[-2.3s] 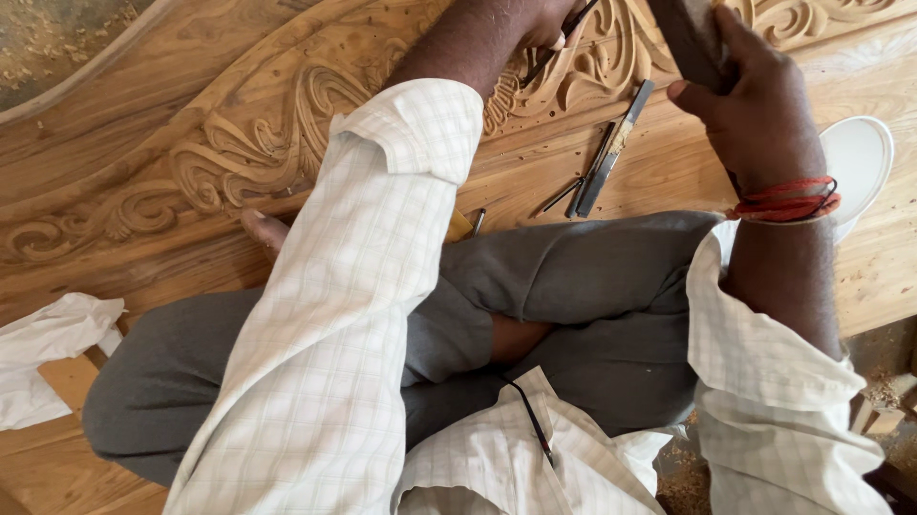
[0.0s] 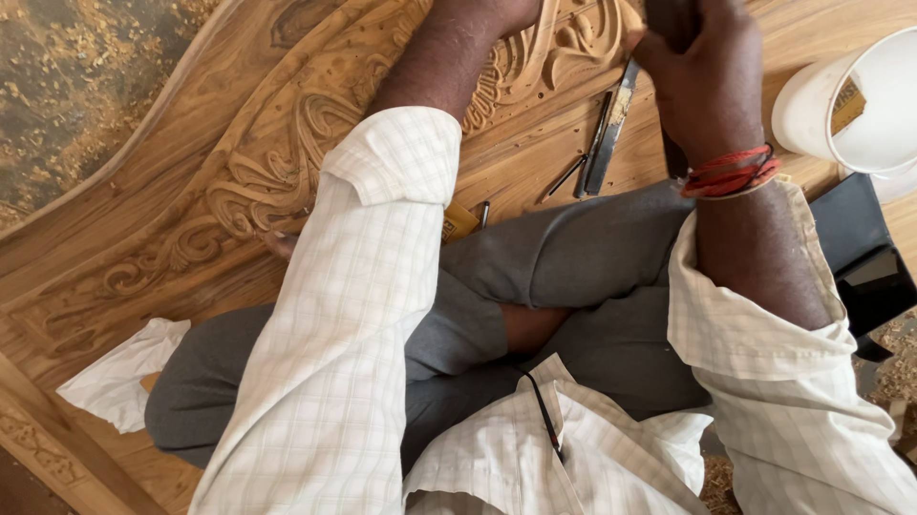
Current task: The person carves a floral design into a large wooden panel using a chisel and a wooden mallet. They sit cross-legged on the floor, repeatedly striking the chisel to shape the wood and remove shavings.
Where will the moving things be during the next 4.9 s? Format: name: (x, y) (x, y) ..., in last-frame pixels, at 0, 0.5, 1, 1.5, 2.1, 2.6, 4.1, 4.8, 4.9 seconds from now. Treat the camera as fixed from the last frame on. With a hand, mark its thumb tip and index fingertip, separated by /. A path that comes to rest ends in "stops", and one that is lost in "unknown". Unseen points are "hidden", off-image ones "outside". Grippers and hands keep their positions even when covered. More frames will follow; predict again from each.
dark wooden mallet stick: (673, 36) (693, 48) (659, 83) (645, 79) (658, 86) (631, 103) (690, 122) (687, 155) (686, 151)
thin metal carving chisel: hidden hidden hidden outside (576, 12) (577, 25) (371, 54) (246, 48) (245, 51)
right hand: (631, 36)/(662, 38) (660, 49)/(682, 25) (628, 97)/(665, 40) (606, 106)/(655, 42) (615, 110)/(656, 66) (585, 138)/(638, 85) (671, 120)/(693, 105) (691, 132)/(692, 136) (692, 133)/(693, 134)

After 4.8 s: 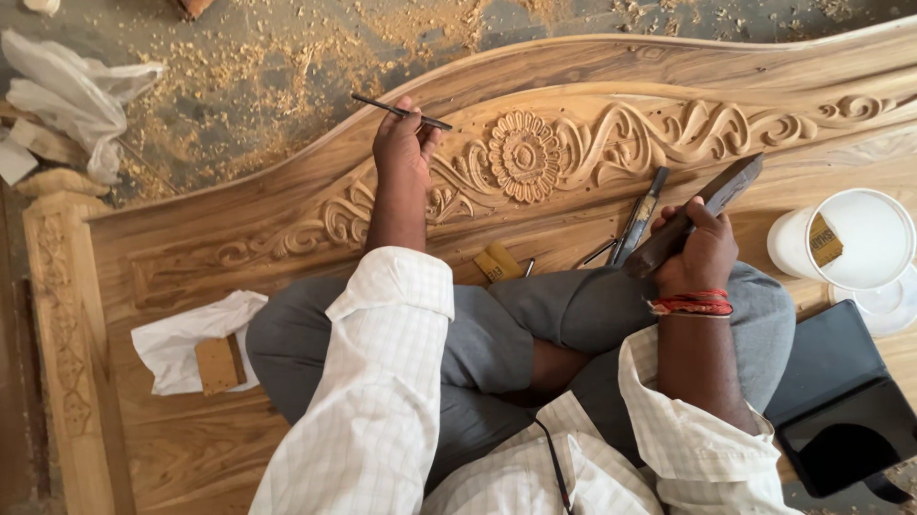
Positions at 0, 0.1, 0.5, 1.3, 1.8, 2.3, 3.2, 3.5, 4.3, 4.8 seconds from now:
dark wooden mallet stick: (695, 215) (694, 213) (698, 214) (693, 200) (693, 189) (698, 166) (686, 141) (680, 133) (604, 127) (613, 132)
thin metal carving chisel: (401, 112) (399, 114) (402, 114) (428, 124) (452, 137) (505, 134) (533, 133) (538, 135) (539, 150) (538, 145)
left hand: (415, 112)/(408, 96) (412, 116)/(403, 101) (419, 116)/(407, 102) (441, 124)/(439, 119) (466, 139)/(463, 137) (518, 139)/(510, 131) (543, 138)/(535, 133) (548, 142)/(538, 136) (547, 147)/(535, 141) (545, 146)/(531, 125)
right hand: (697, 197)/(698, 202) (697, 198)/(699, 201) (695, 200)/(697, 202) (688, 188)/(694, 187) (686, 180)/(695, 178) (696, 159)/(719, 145) (657, 151)/(720, 112) (642, 152)/(711, 110) (589, 152)/(588, 91) (601, 145)/(592, 86)

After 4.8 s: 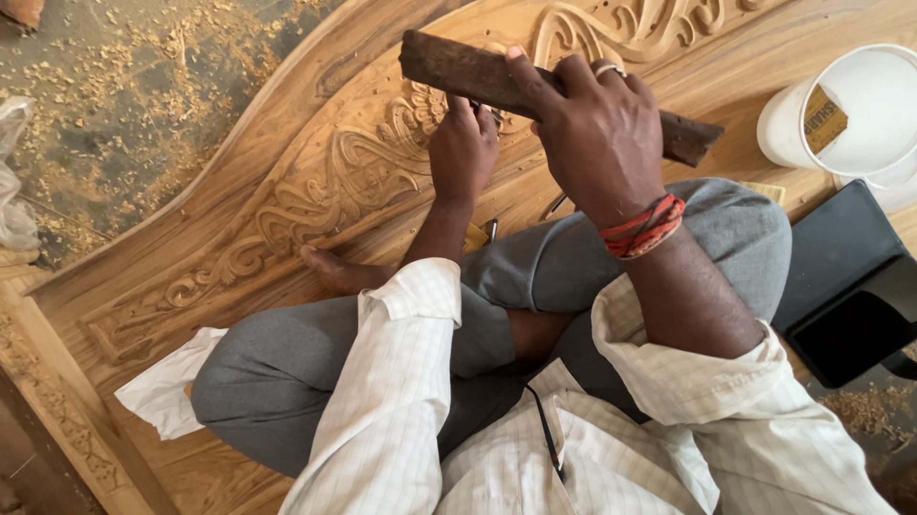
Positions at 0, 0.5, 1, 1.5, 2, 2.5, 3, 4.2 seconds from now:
dark wooden mallet stick: (552, 97) (560, 91) (568, 81) (583, 78) (592, 86) (596, 96) (594, 114) (627, 150)
thin metal carving chisel: (477, 107) (487, 99) (494, 84) (501, 78) (507, 78) (509, 85) (516, 89) (548, 99)
left hand: (486, 106)/(464, 84) (494, 103)/(476, 87) (498, 98)/(488, 87) (506, 96)/(494, 86) (505, 92)/(492, 77) (507, 96)/(501, 76) (507, 96)/(506, 84) (536, 87)/(523, 97)
right hand: (542, 112)/(512, 46) (544, 121)/(543, 34) (553, 117)/(571, 26) (567, 122)/(594, 24) (565, 127)/(612, 29) (571, 132)/(618, 49) (574, 144)/(617, 70) (599, 156)/(645, 114)

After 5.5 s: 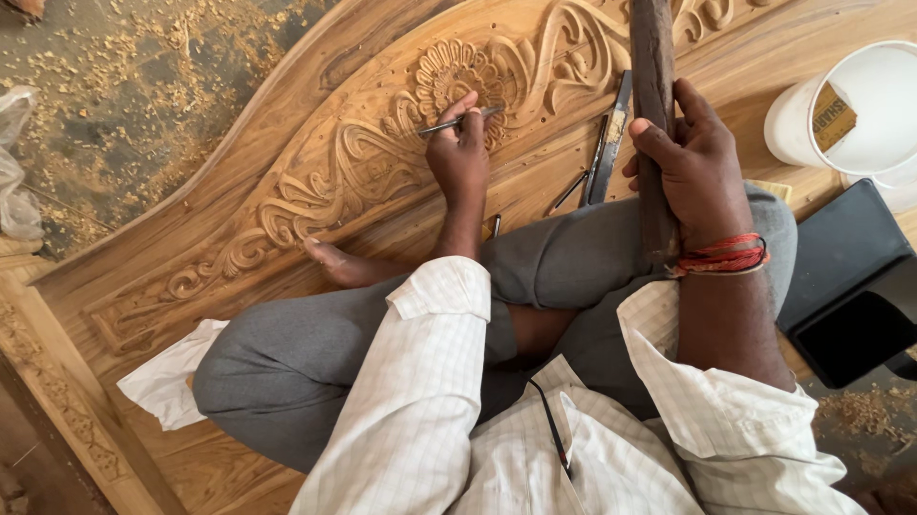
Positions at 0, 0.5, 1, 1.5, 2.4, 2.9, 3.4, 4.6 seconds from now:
dark wooden mallet stick: (655, 129) (645, 126) (509, 85) (517, 75) (512, 97) (518, 106) (558, 70) (715, 70)
thin metal carving chisel: (460, 120) (465, 116) (465, 118) (472, 124) hidden hidden (465, 132) (377, 123)
left hand: (472, 107)/(470, 91) (479, 107)/(480, 94) (490, 92)/(478, 86) (486, 97)/(473, 96) (495, 119)/(479, 122) (501, 114)/(486, 121) (464, 110)/(470, 106) (404, 135)/(394, 119)
right hand: (635, 125)/(672, 78) (609, 146)/(666, 67) (516, 126)/(486, 45) (500, 94)/(461, 51) (509, 93)/(470, 80) (528, 97)/(486, 92) (564, 94)/(558, 48) (719, 39)/(709, 35)

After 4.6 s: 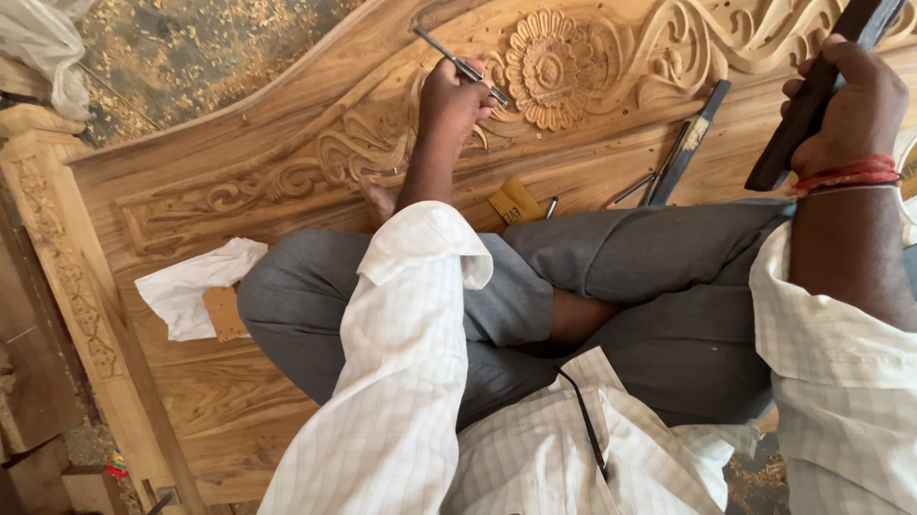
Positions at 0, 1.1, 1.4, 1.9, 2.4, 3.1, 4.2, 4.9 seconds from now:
dark wooden mallet stick: (824, 83) (818, 72) (808, 55) (733, 19) (742, 27) (724, 27) (749, 29) (647, 58)
thin metal carving chisel: (461, 66) (516, 60) (524, 60) (517, 62) (507, 58) (504, 59) (544, 56) (554, 68)
left hand: (486, 84)/(479, 66) (525, 86)/(525, 73) (534, 83)/(533, 71) (520, 83)/(519, 72) (511, 77)/(509, 64) (503, 82)/(506, 68) (546, 80)/(543, 69) (537, 76)/(547, 69)
right hand: (839, 52)/(828, 47) (809, 55)/(813, 43) (785, 52)/(808, 33) (715, 81)/(761, 47) (713, 66)/(765, 28) (699, 74)/(740, 38) (719, 80)/(762, 32) (633, 98)/(664, 9)

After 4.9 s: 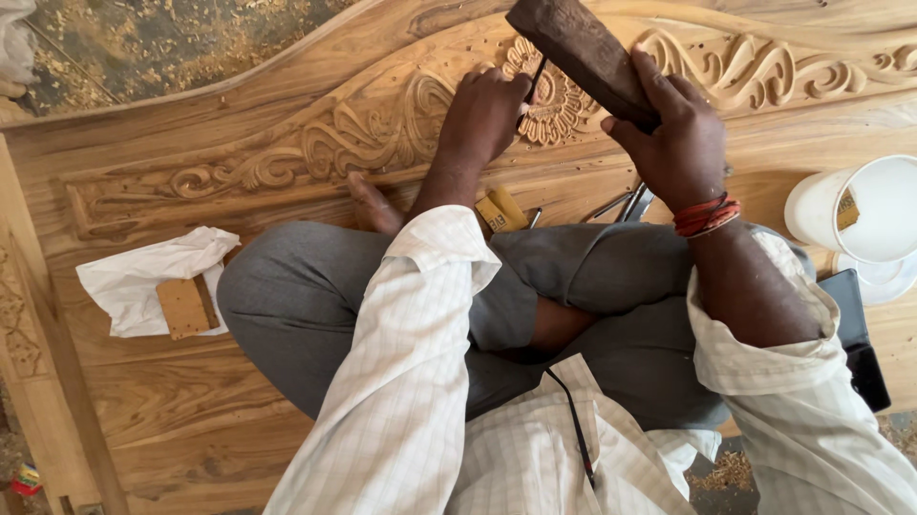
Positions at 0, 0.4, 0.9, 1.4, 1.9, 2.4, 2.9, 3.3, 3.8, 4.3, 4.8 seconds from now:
dark wooden mallet stick: (623, 89) (628, 75) (595, 84) (580, 55) (557, 39) (555, 55) (527, 58) (528, 89) (526, 95) (584, 75) (731, 122)
thin metal carving chisel: (532, 89) (532, 77) (512, 106) (503, 91) (487, 93) (488, 114) (478, 115) (486, 138) (486, 142) (446, 132) (461, 120)
left hand: (515, 95)/(525, 89) (505, 104)/(521, 88) (511, 108)/(512, 102) (503, 111)/(501, 103) (493, 112)/(487, 101) (492, 115)/(485, 108) (489, 125)/(483, 118) (496, 129)/(485, 131) (500, 131)/(492, 132) (464, 124)/(460, 124) (483, 114)/(469, 112)
right hand: (607, 124)/(643, 46) (600, 114)/(642, 38) (585, 122)/(596, 44) (570, 86)/(570, 11) (553, 72)/(544, 6) (530, 81)/(507, 27) (507, 67)/(475, 49) (507, 94)/(470, 81) (503, 103)/(459, 97) (590, 118)/(608, 37) (739, 99)/(728, 106)

